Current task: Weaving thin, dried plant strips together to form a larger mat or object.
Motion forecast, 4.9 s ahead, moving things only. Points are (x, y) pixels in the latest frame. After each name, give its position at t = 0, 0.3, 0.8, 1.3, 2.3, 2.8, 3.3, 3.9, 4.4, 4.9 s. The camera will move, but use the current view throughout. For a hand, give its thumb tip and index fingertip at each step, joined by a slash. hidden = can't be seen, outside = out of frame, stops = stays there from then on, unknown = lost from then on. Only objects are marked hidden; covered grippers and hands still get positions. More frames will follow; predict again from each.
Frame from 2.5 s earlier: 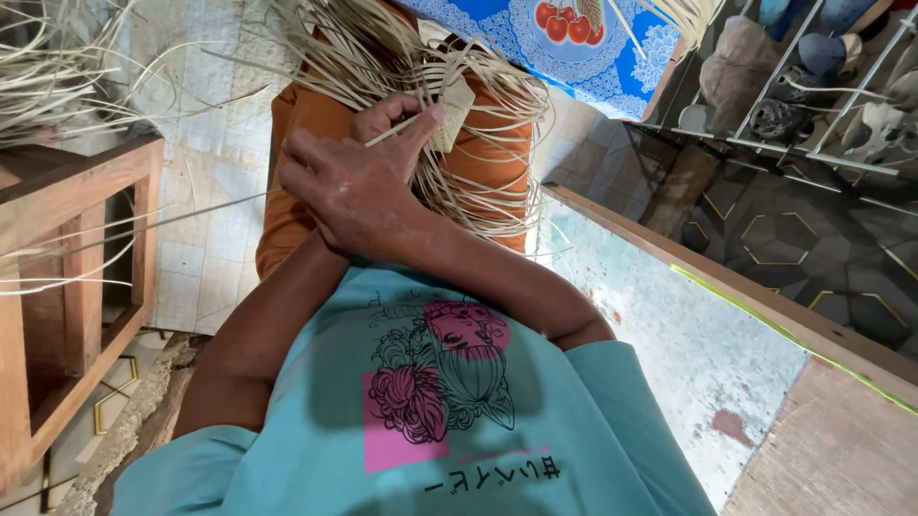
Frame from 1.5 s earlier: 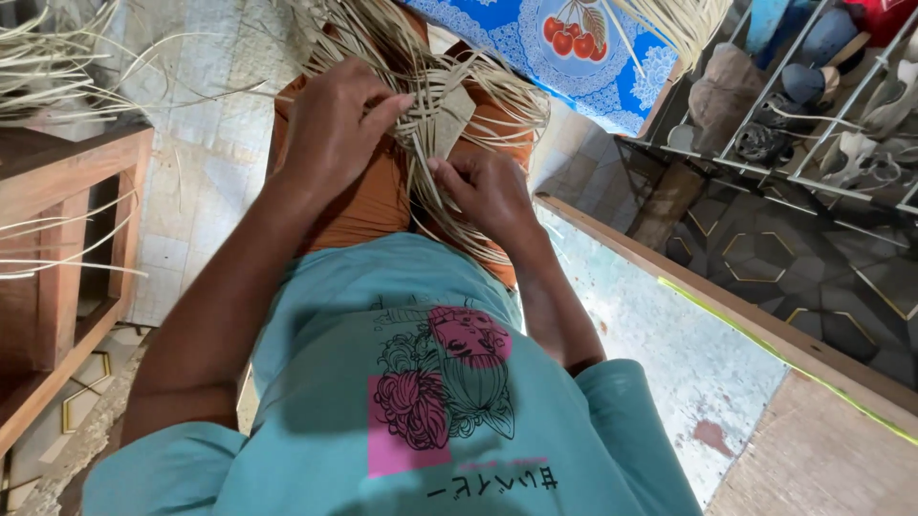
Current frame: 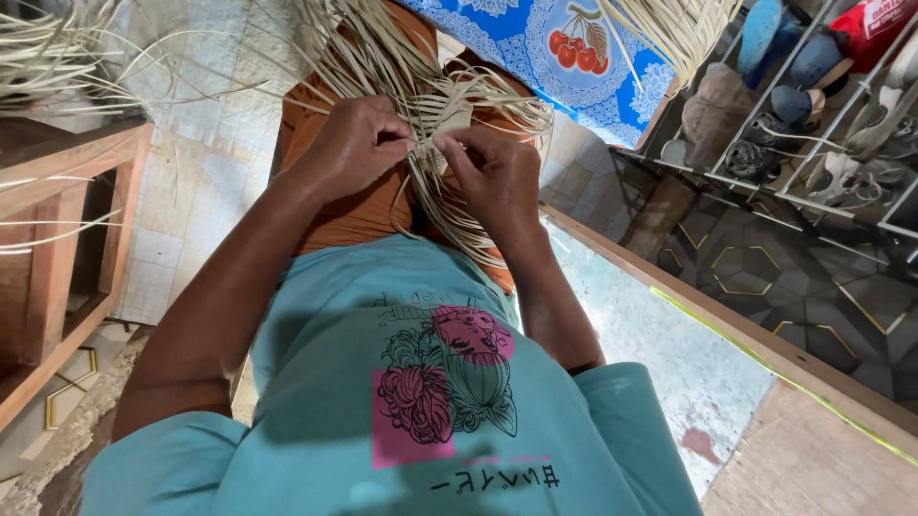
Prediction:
partly woven piece of dried plant strips: (438, 125) (424, 108) (436, 114) (439, 121) (445, 120) (438, 108) (434, 127) (439, 115) stops
left hand: (405, 147)/(407, 145) (404, 145)/(408, 144) (412, 148)/(410, 156) (420, 149)/(422, 147) (430, 144)/(435, 148) (425, 143)/(435, 146) (419, 136)/(420, 124) (424, 140)/(423, 144) (425, 143)/(428, 146) (431, 148)/(431, 157)
right hand: (440, 143)/(444, 139) (406, 131)/(404, 126) (420, 165)/(425, 163) (442, 164)/(452, 180) (444, 175)/(457, 179) (445, 132)/(438, 140) (443, 111)/(447, 110) (431, 172)/(437, 166) (447, 175)/(451, 187) (441, 142)/(444, 150)

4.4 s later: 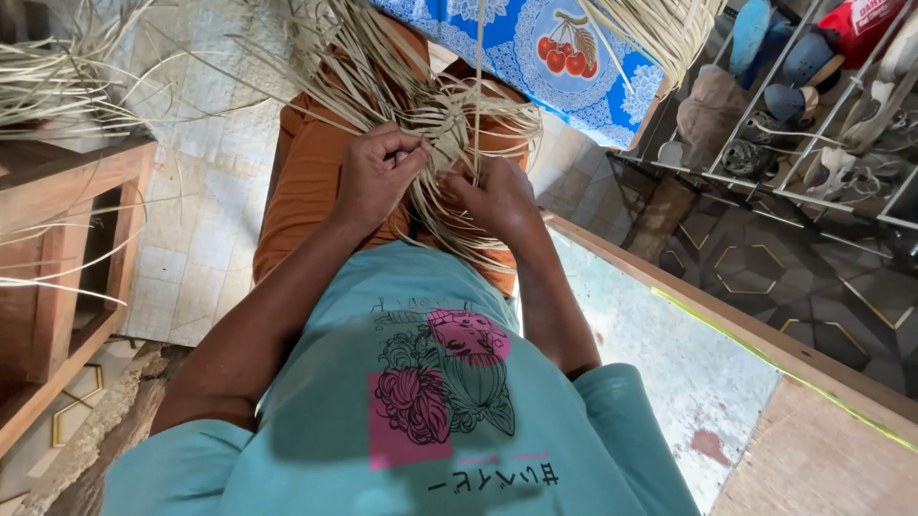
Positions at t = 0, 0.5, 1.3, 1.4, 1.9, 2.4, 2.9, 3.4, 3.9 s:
left hand: (425, 151)/(428, 154) (432, 155)/(432, 164) (431, 164)/(414, 176) (431, 165)/(421, 169) (416, 152)/(402, 172) (427, 149)/(422, 159) (382, 54)/(382, 44) (405, 129)/(403, 145) (428, 146)/(404, 145)
right hand: (448, 181)/(452, 193) (441, 149)/(444, 157) (464, 132)/(448, 130) (456, 129)/(451, 134) (442, 180)/(460, 187) (465, 217)/(454, 202) (431, 199)/(447, 214) (426, 196)/(443, 206) (455, 225)/(461, 232)

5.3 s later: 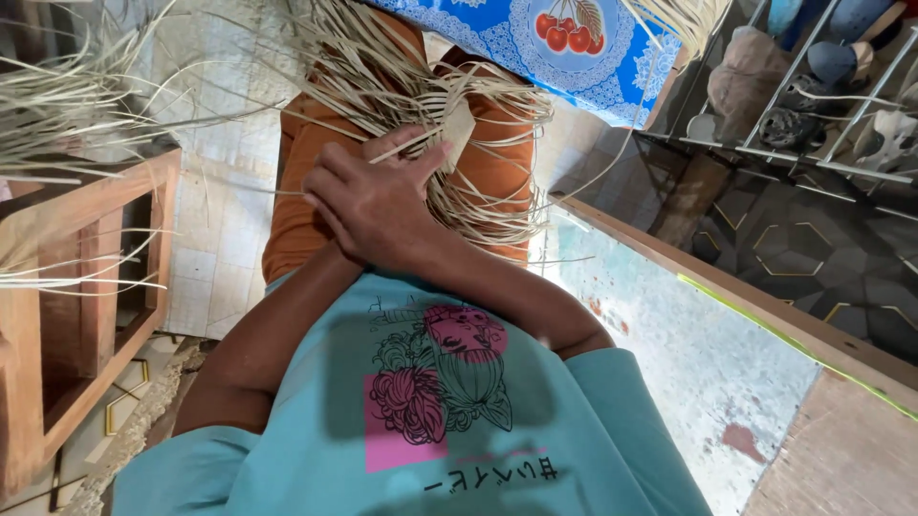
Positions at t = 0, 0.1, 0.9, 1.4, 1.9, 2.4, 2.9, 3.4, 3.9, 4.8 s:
partly woven piece of dried plant strips: (443, 120) (441, 118) (422, 110) (428, 123) (427, 124) (423, 124) (406, 111) (423, 126) (427, 131) (410, 127)
left hand: (386, 143)/(370, 145) (431, 143)/(413, 131) (384, 138)/(379, 138) (409, 143)/(405, 149) (401, 153)/(406, 146) (398, 153)/(401, 148) (401, 155)/(403, 152) (409, 166)/(414, 165) (410, 161)/(416, 159) (412, 166)/(411, 165)
right hand: (307, 179)/(323, 182) (297, 197)/(313, 199) (440, 151)/(460, 192) (429, 161)/(449, 197) (424, 160)/(420, 165) (424, 150)/(426, 156) (390, 146)/(399, 148) (415, 182)/(419, 180) (433, 190)/(442, 190) (409, 131)/(426, 127)

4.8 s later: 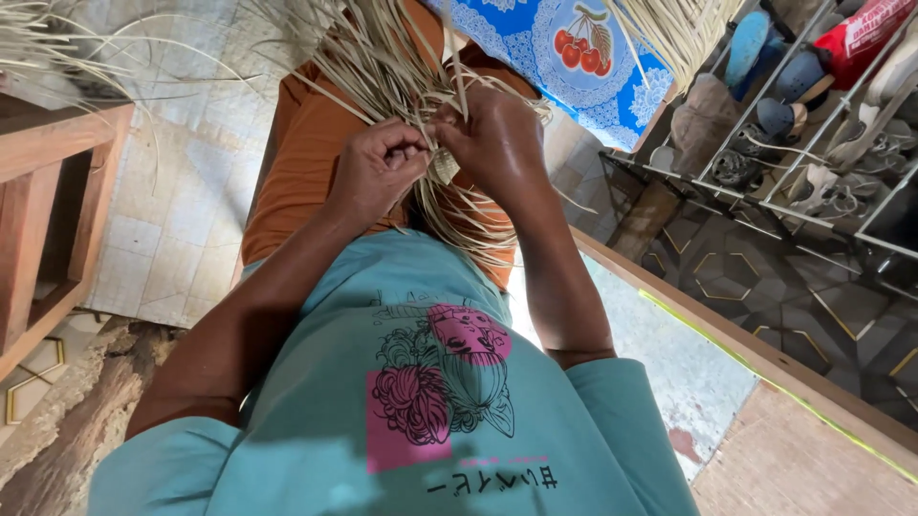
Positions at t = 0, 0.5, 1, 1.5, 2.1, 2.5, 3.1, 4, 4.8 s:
left hand: (426, 160)/(426, 159) (428, 150)/(429, 155) (429, 143)/(432, 150) (434, 151)/(432, 161) (430, 143)/(429, 148) (437, 144)/(426, 161) (432, 137)/(430, 155) (438, 110)/(442, 109) (439, 150)/(425, 138)
right hand: (433, 126)/(451, 124) (437, 178)/(459, 190) (443, 182)/(458, 182) (442, 146)/(446, 154) (446, 141)/(461, 128) (438, 134)/(448, 127) (441, 166)/(462, 165) (451, 198)/(457, 203) (437, 205)/(446, 209)

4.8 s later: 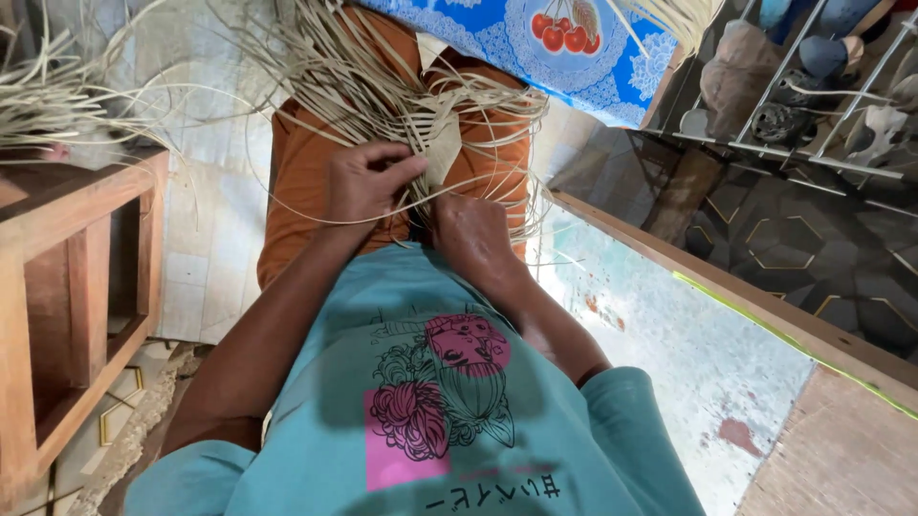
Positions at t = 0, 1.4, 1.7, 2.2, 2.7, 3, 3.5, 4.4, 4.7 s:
partly woven piece of dried plant strips: (433, 135) (429, 134) (429, 124) (444, 127) (442, 119) (443, 117) (421, 124) (418, 129) (431, 126)
left hand: (421, 162)/(408, 151) (428, 126)/(423, 123) (426, 128)/(421, 121) (435, 105)/(432, 122) (434, 116)/(432, 138) (358, 149)/(375, 107) (369, 130)/(378, 117) (381, 118)/(377, 129) (414, 149)/(413, 146)
right hand: (432, 214)/(444, 217) (443, 129)/(428, 104) (435, 126)/(441, 114) (295, 199)/(309, 208) (276, 237)/(307, 238) (280, 229)/(224, 182) (551, 82)/outside (420, 175)/(446, 209) (428, 172)/(433, 199)

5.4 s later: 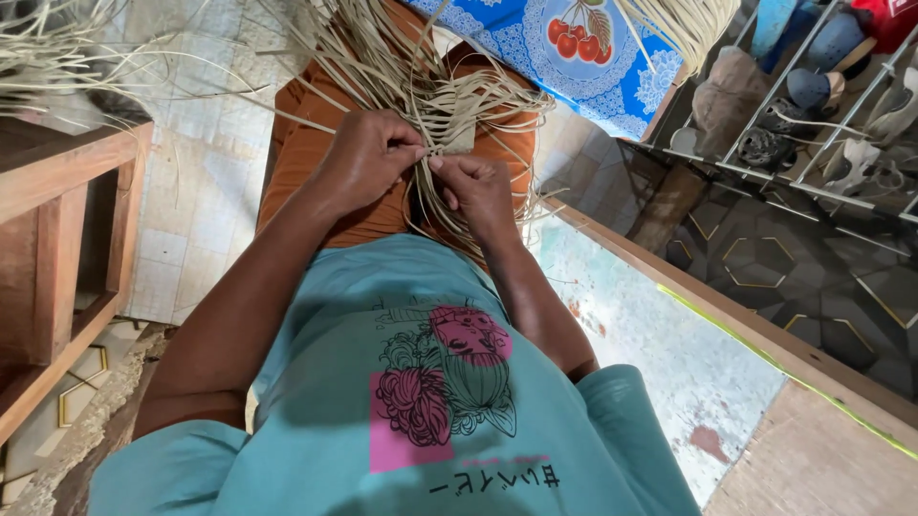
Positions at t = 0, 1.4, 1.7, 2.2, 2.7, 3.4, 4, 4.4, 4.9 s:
partly woven piece of dried plant strips: (445, 126) (444, 121) (447, 124) (450, 126) (428, 111) (427, 119) (446, 127) (446, 128) (439, 129)
left hand: (418, 148)/(422, 145) (427, 155)/(429, 156) (427, 150)/(435, 149) (433, 154)/(439, 153) (432, 157)/(428, 161) stops
right hand: (434, 159)/(429, 165) (433, 174)/(440, 174) (458, 163)/(464, 172) (442, 179)/(453, 178) (432, 132)/(432, 134) (433, 149)/(437, 147) (464, 176)/(483, 195) (445, 186)/(449, 178) (455, 140)/(466, 137)

